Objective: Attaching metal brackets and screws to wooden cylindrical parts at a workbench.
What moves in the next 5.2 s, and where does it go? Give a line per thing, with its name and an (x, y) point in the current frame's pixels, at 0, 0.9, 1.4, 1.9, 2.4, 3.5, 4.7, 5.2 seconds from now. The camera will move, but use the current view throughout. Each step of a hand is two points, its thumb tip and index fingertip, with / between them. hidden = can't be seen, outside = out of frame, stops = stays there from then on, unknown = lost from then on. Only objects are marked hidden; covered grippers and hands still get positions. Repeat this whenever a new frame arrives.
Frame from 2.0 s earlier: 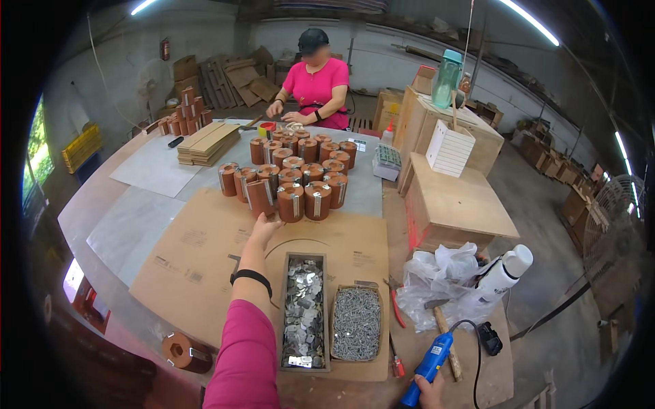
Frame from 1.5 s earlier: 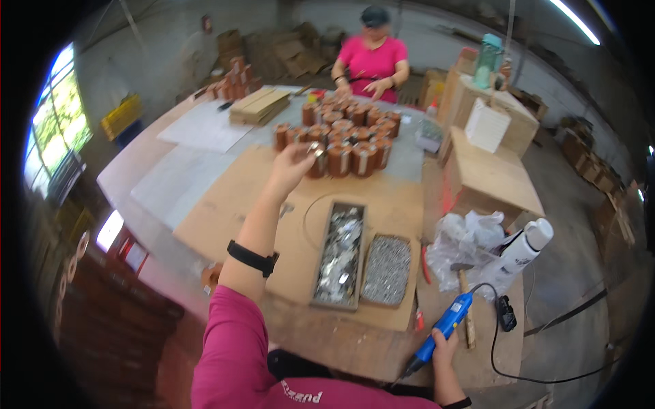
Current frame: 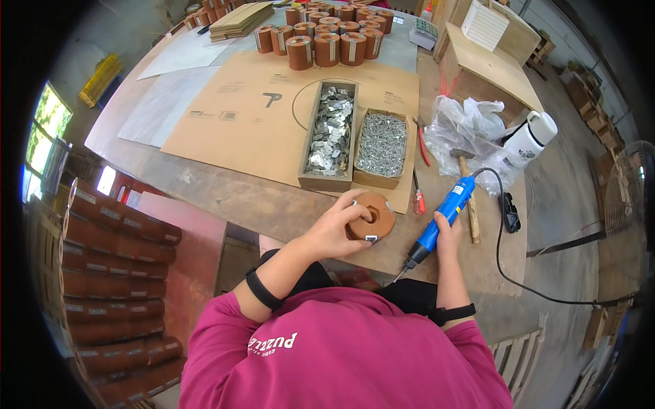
blue electric screwdriver: (445, 215) (445, 217) (445, 216) (444, 218) (443, 218) hidden (442, 215) (509, 218)
small metal bracket: hidden hidden hidden (357, 202) (374, 233) stops
small silver screw: hidden hidden hidden hidden hidden hidden (393, 150) (370, 248)
left hand: (365, 247)/(368, 220) (323, 147)/(324, 138) (330, 158)/(334, 155) (370, 205)/(373, 198) (371, 238)/(373, 224) (375, 229)/(375, 200) (390, 156)/(389, 151) (372, 257)/(370, 247)

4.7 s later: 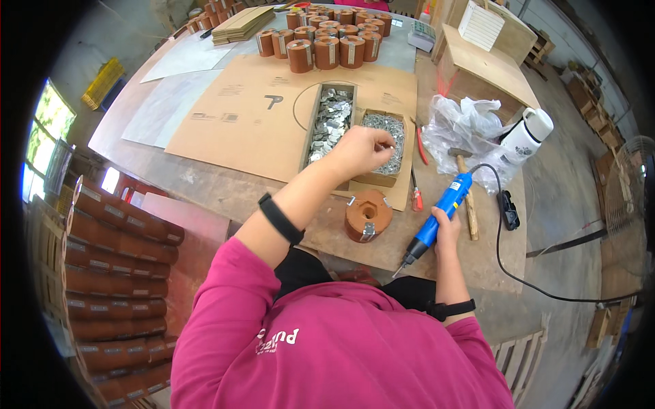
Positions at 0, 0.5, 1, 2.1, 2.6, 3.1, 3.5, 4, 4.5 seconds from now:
blue electric screwdriver: (441, 213) (504, 210) (503, 229) (475, 179) (455, 150) (454, 146) (475, 173) (481, 209) (476, 215)
small silver screw: (391, 148) (368, 242) (366, 252) (369, 226) (361, 225) (361, 223) hidden hidden hidden
left hand: (388, 154)/(387, 149) (371, 251)/(368, 241) (368, 259)/(364, 251) (367, 241)/(377, 220) (379, 242)/(376, 210) (378, 238)/(373, 217) (378, 239)/(371, 218) (380, 240)/(376, 215) (374, 237)/(365, 214)
right hand: (437, 208)/(439, 208) (533, 198)/(519, 154) (512, 242)/(516, 173) (403, 192)/(433, 147) (384, 180)/(403, 144) (387, 176)/(403, 146) (427, 181)/(449, 139) (455, 205)/(474, 186) (452, 212)/(472, 196)

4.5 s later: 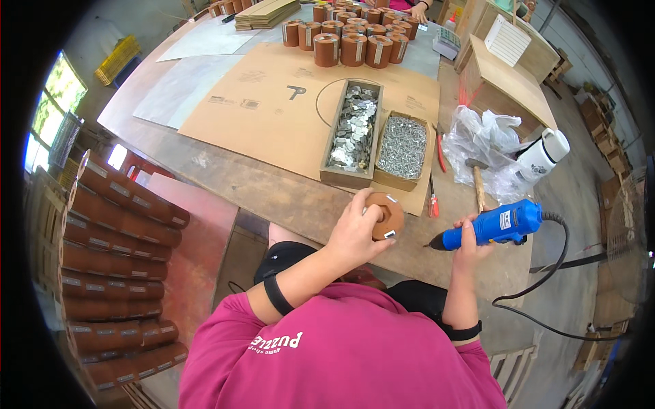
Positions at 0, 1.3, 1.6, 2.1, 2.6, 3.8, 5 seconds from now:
small metal bracket: hidden (360, 149) (367, 179) (378, 219) (385, 228) stops
left hand: (388, 239)/(382, 216) (353, 153)/(353, 145) (367, 189)/(377, 172) (382, 231)/(386, 214) (372, 226)/(379, 210) (378, 236)/(382, 218) (397, 167)/(400, 154)
right hand: (466, 221)/(486, 207) (449, 223)/(474, 206) stops

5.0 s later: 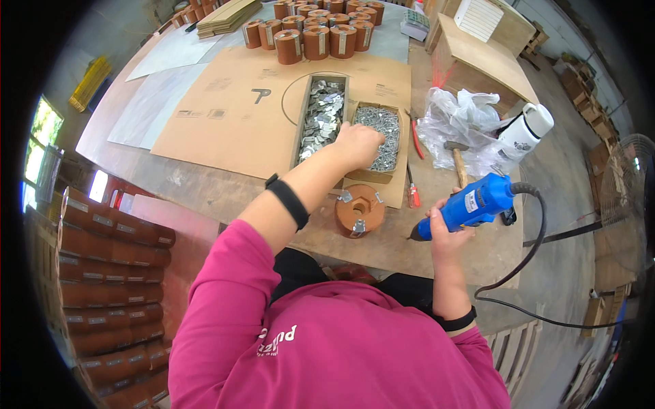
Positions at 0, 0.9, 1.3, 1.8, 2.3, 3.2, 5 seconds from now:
blue electric screwdriver: (466, 208) (491, 205) (511, 242) (507, 246) (489, 194) (461, 160) (469, 212)
brown wooden cylinder: (359, 211) (359, 211) (359, 211) (359, 211) (361, 205) (360, 206) (343, 208)
small silver screw: hidden (374, 190) (362, 230) (361, 244) (361, 230) (348, 226) hidden
left hand: (373, 159)/(375, 146) (372, 188)/(371, 184) (354, 237)/(356, 226) (355, 248)/(360, 240) (361, 239)/(368, 223) (370, 239)/(367, 203) (334, 232)/(341, 208)
right hand: (431, 210)/(455, 189) (464, 202)/(483, 176) (542, 250)/(549, 179) (531, 259)/(540, 178) (422, 202)/(456, 139) (377, 186)/(401, 141) (441, 209)/(464, 191)

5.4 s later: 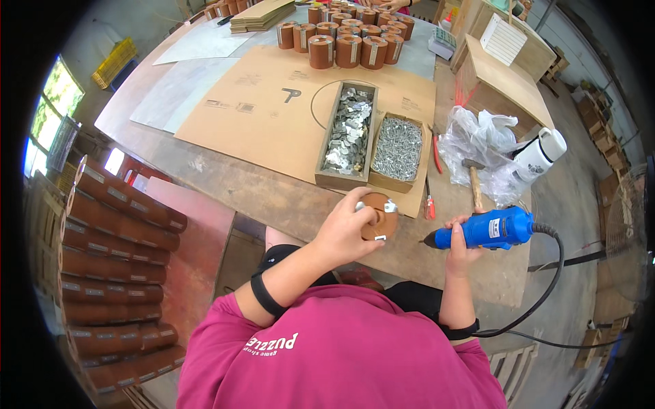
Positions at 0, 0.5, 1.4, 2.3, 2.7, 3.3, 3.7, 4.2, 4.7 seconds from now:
brown wooden cylinder: (376, 217) (388, 213) (386, 215) (386, 215) (386, 215) (389, 213) (388, 214) (388, 214) (387, 220)
small metal bracket: (390, 207) (404, 210) stops
small metal bracket: (359, 206) (365, 203) (375, 199) stops
small metal bracket: hidden hidden hidden (371, 186) (386, 232) stops
left hand: (380, 241)/(371, 220) (381, 237)/(386, 211) (339, 168)/(345, 164) (370, 186)/(376, 181) (381, 229)/(384, 224) (382, 242)/(387, 221) (380, 241)/(385, 225) (381, 241)/(386, 224) (383, 235)/(385, 208)

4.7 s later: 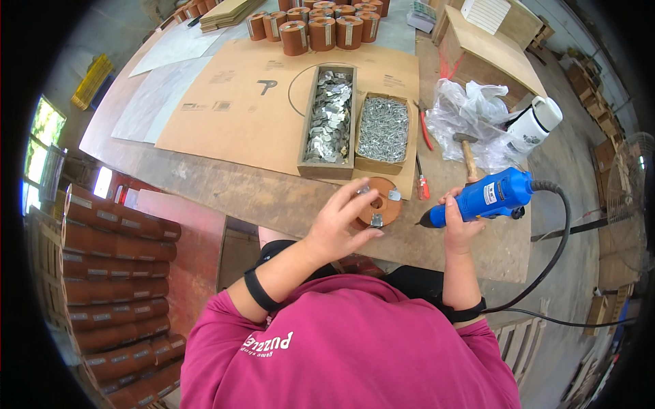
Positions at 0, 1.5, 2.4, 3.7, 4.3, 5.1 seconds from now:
blue electric screwdriver: (481, 198) (540, 216) (511, 186) (474, 151) (505, 188) (488, 201)
small silver screw: hidden (397, 195) (377, 221) (367, 220) hidden hidden
left hand: (376, 224)/(375, 196) (388, 200)/(388, 190) (369, 229)/(382, 212) (382, 233)/(379, 210) (381, 230)/(378, 209) (373, 231)/(362, 181)
right hand: (446, 199)/(473, 180) (552, 216)/(561, 158) (442, 191)/(473, 138) (399, 174)/(425, 132) (484, 184)/(500, 145) (460, 197)/(482, 180)

